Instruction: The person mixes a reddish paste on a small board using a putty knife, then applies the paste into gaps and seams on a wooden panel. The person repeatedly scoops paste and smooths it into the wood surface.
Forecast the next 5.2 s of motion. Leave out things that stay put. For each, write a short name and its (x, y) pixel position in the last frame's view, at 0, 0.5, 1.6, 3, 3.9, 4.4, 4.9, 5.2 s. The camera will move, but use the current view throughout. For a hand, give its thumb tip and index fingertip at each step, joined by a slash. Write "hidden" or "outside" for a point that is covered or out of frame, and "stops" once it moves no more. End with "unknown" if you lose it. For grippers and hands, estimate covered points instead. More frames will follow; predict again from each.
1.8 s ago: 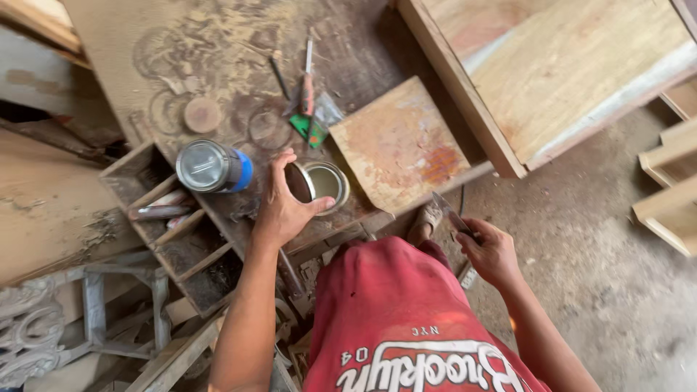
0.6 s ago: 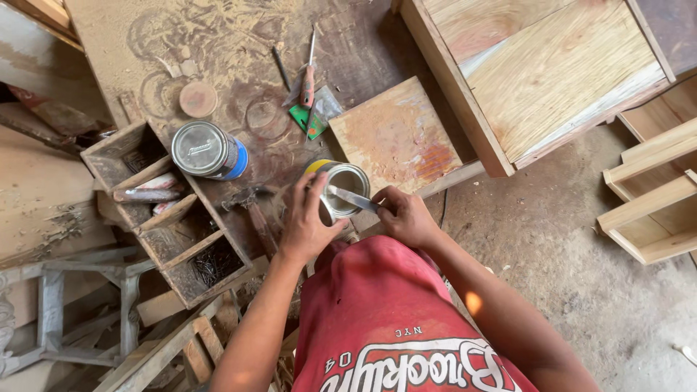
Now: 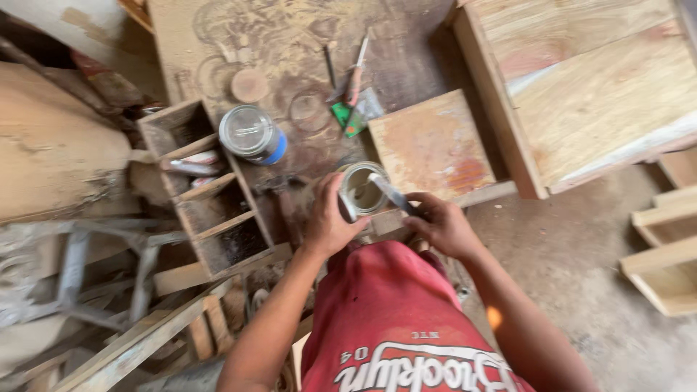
yellow-labelled can: (363, 187) (373, 184) (349, 183) (284, 96) stops
dusty metal can lid: (345, 207) (361, 206) (344, 185) (277, 86) stops
putty knife: (396, 197) (395, 204) (474, 195) (458, 228) (441, 228) (442, 237) (442, 229) (458, 224)
left hand: (366, 219)/(339, 173) (373, 217)/(355, 170) (365, 216)/(338, 149) (381, 184)/(377, 131) (384, 187)/(394, 123) stops
right hand: (406, 222)/(403, 207) (408, 225)/(405, 205) (482, 207)/(477, 199) (455, 249)/(463, 230) (447, 245)/(445, 237) (446, 251)/(445, 234) (449, 252)/(448, 229) (473, 250)/(467, 230)

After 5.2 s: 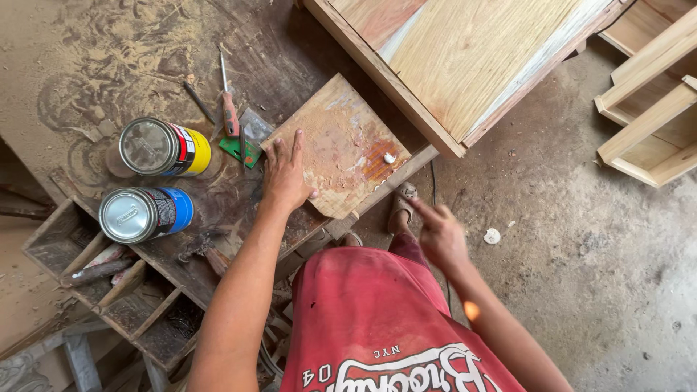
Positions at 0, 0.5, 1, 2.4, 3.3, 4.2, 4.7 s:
blue-labelled can: (147, 213) (147, 213) (147, 213) (147, 213) (144, 216) (229, 228) (254, 220)
shiny metal can lid: (126, 216) (126, 216) (126, 216) (126, 216) (119, 218) (206, 237) (230, 221)
putty knife: (403, 196) (410, 187) (393, 198) (403, 198) (409, 208) (390, 217) (381, 214)
left hand: (317, 191)/(295, 127) (316, 192)/(295, 127) (312, 197)/(294, 132) (313, 200)/(297, 133) (172, 220)/(114, 193) (255, 251)/(220, 205) (251, 234)/(234, 187)
right hand: (426, 216)/(413, 198) (431, 207)/(418, 187) (405, 222)/(395, 206) (406, 216)/(408, 202) (425, 221)/(417, 203) (407, 236)/(404, 221) (399, 234)/(396, 217)

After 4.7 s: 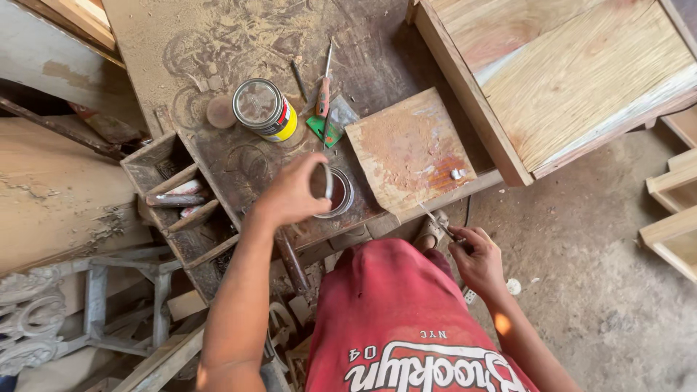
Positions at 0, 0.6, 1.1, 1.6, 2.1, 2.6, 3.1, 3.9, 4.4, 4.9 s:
blue-labelled can: (332, 192) (345, 198) (350, 204) (352, 194) (342, 193) (342, 198) (347, 202) (332, 196) (336, 194) (274, 169)
shiny metal can lid: (322, 182) (325, 211) (329, 217) (329, 203) (314, 201) (315, 208) (332, 222) (305, 205) (329, 192) (262, 165)
putty knife: (439, 223) (365, 201) (367, 214) (399, 204) (483, 197) (500, 201) (370, 209) (408, 218) (484, 201) (488, 209)
left hand: (326, 202)/(324, 157) (346, 234)/(330, 177) (353, 241)/(337, 184) (355, 231)/(337, 172) (340, 229)/(319, 172) (340, 229)/(321, 173) (350, 239)/(341, 186) (328, 231)/(310, 177) (358, 221)/(348, 170) (292, 184)/(268, 144)
right hand: (452, 245)/(453, 230) (388, 212)/(383, 206) (389, 217)/(384, 211) (425, 215)/(419, 208) (496, 217)/(497, 207) (510, 218)/(498, 201) (384, 215)/(380, 214) (435, 224)/(426, 221) (498, 217)/(495, 210) (497, 230)/(493, 217)

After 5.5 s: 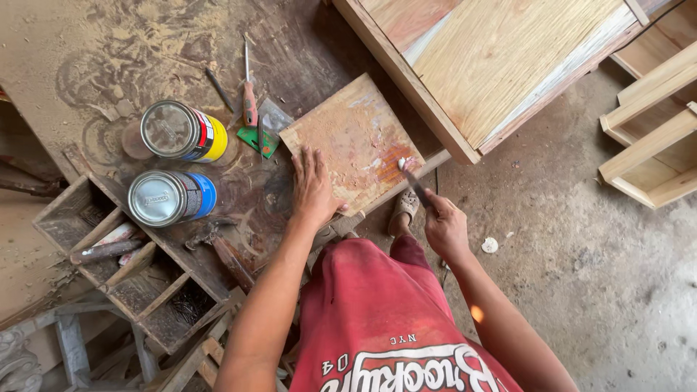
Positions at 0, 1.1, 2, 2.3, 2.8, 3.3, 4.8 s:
putty knife: (417, 187) (422, 206) (471, 229) (484, 206) (452, 200) (439, 179) (422, 177)
left hand: (348, 206)/(315, 149) (386, 266)/(371, 273) (502, 298)/(497, 301) (394, 321)/(399, 317) (312, 365)/(308, 373) (361, 299)/(356, 301) (347, 218)/(324, 183)
right hand: (434, 207)/(429, 193) (440, 230)/(433, 214) (488, 241)/(482, 226) (491, 216)/(486, 207) (466, 216)/(461, 205) (444, 186)/(441, 181) (444, 196)/(432, 175)

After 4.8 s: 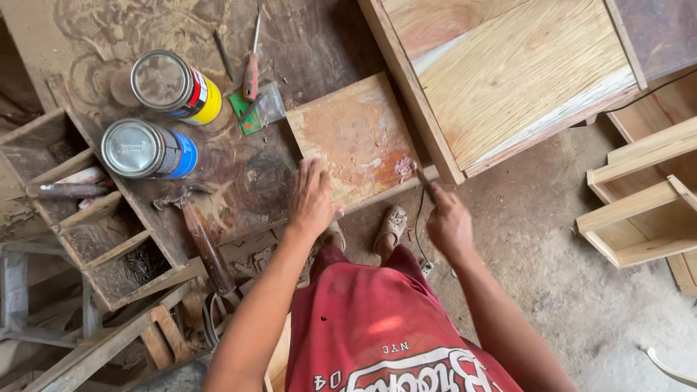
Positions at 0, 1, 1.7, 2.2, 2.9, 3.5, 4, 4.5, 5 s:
putty knife: (424, 181) (406, 171) (411, 166) (415, 175) (407, 186) (397, 182) (407, 179) (408, 167) (399, 172)
left hand: (341, 207)/(324, 167) (341, 201)/(321, 154) (346, 199)/(321, 150) (344, 202)/(321, 157) (343, 207)/(318, 163) (344, 202)/(318, 158) stops
right hand: (441, 204)/(434, 180) (422, 187)/(409, 163) (420, 189)/(412, 169) (418, 201)/(415, 192) (406, 214)/(404, 197) (409, 197)/(406, 182) (408, 195)/(404, 184) (413, 196)/(411, 182) (407, 193)/(403, 181)

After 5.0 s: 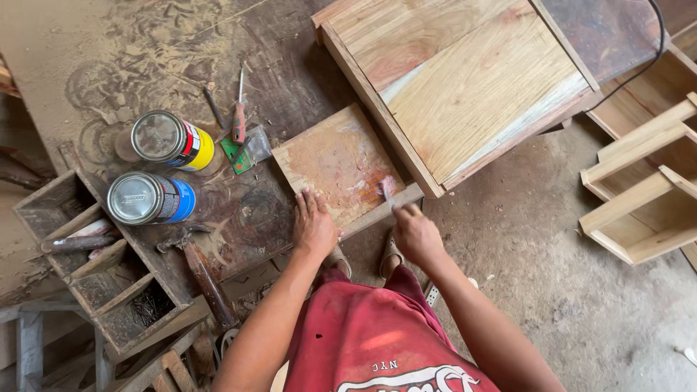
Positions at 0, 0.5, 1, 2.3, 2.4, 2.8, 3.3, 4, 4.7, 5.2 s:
putty knife: (390, 199) (391, 204) (401, 196) (407, 194) (396, 198) (407, 197) (412, 223) (411, 212) (412, 222) (397, 228)
right hand: (399, 218)/(395, 207) (400, 215)/(395, 204) (406, 219)/(402, 208) (417, 211)/(409, 199) (414, 226)/(405, 212) (422, 217)/(412, 201) (415, 247)/(419, 228) (416, 239)/(415, 223) (416, 247)/(418, 227) (404, 255)/(406, 236)

